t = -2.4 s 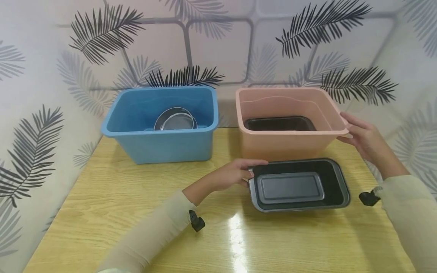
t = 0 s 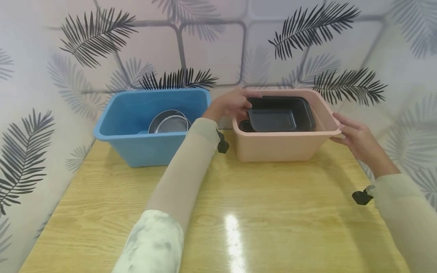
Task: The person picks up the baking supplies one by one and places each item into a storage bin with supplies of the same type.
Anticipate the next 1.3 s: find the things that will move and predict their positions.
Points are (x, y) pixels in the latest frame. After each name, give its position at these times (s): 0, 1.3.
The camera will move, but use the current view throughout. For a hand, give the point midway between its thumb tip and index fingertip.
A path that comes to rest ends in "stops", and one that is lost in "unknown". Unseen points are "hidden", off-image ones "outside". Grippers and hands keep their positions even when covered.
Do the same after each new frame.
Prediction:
dark rectangular loaf pan: (279, 117) (275, 127)

